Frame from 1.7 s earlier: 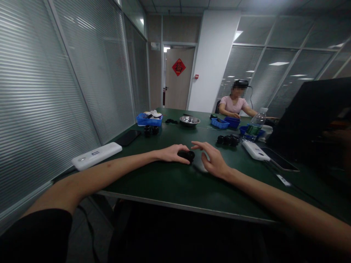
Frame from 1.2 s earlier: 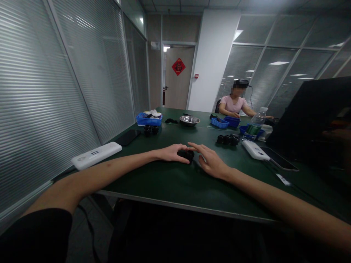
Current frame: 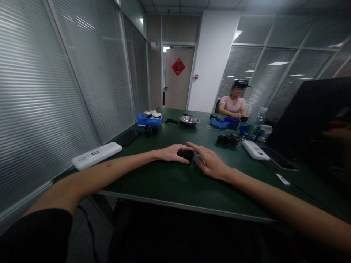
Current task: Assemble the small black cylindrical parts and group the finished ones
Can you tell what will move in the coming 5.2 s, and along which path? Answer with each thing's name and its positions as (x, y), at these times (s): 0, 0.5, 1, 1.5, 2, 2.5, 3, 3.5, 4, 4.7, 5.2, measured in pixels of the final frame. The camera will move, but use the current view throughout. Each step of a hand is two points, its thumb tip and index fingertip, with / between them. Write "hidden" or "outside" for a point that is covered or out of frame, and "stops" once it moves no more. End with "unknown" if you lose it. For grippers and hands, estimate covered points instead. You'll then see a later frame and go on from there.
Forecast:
right hand: (199, 160)/(188, 144) (203, 155)/(193, 142) (199, 161)/(188, 145) (204, 154)/(194, 144) (200, 159)/(188, 145) (204, 155)/(193, 144) (200, 159)/(188, 145) (203, 156)/(192, 145) (200, 160)/(188, 145) (203, 156)/(192, 146) (198, 161)/(187, 146)

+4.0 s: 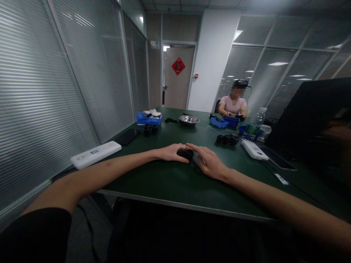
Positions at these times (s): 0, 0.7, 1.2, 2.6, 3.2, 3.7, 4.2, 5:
right hand: (199, 159)/(188, 144) (203, 156)/(191, 145) (198, 160)/(186, 145) (196, 156)/(191, 150) (196, 156)/(191, 150) (196, 156)/(191, 150) (196, 150)/(193, 151) (196, 150)/(193, 152)

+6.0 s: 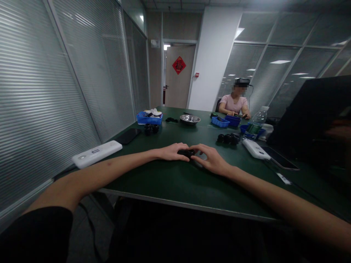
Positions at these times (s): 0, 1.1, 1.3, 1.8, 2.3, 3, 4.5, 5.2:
small black cylindrical part: (187, 153) (187, 153) (188, 153) (209, 144) (235, 142) stops
left hand: (190, 161)/(193, 155) (190, 161)/(194, 155) (191, 161)/(194, 154) (191, 159)/(194, 152) (191, 159)/(194, 152) (190, 157)/(193, 152) (162, 134)/(161, 130) (168, 137)/(172, 127)
right hand: (193, 158)/(189, 150) (192, 158)/(188, 150) (192, 158)/(189, 150) (208, 148)/(208, 142) (234, 143)/(240, 137) (235, 142)/(239, 134) (199, 155)/(194, 153) (199, 155)/(194, 153)

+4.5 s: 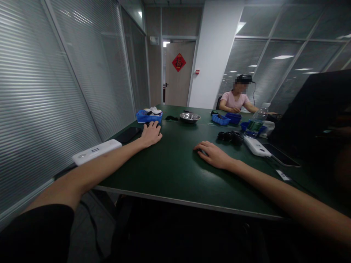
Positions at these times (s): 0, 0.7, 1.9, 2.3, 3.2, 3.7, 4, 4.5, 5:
left hand: (162, 133)/(160, 128) (168, 135)/(172, 125) (184, 152)/(199, 145) (192, 160)/(189, 152) (192, 162)/(192, 155) stops
right hand: (199, 153)/(194, 151) (199, 153)/(194, 151) (190, 156)/(191, 151) (192, 154)/(194, 152) stops

